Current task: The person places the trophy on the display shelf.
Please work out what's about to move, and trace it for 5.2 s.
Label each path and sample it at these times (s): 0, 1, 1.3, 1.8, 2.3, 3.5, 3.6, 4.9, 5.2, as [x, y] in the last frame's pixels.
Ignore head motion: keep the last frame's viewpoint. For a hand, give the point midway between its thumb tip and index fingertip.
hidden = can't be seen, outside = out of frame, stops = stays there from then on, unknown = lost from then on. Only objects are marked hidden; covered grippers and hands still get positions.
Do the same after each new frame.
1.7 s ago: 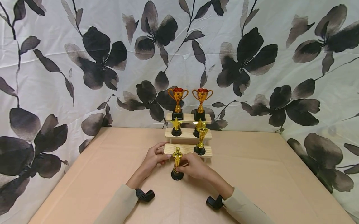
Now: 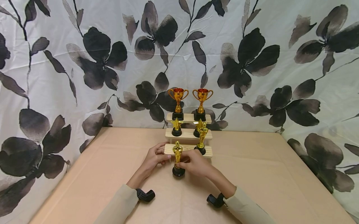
gold figure trophy with round black base: [178, 159] [180, 151] [179, 147] [179, 142] [178, 139] stops
right hand: [181, 165] [181, 156] [181, 152] [180, 148] [179, 144] [179, 142] stops

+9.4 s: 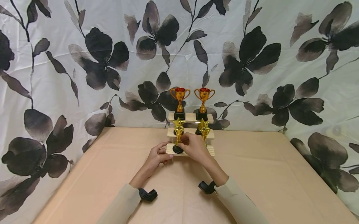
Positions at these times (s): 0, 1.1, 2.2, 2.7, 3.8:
right hand: [183, 143] [183, 147] [210, 152] [223, 150] [226, 146]

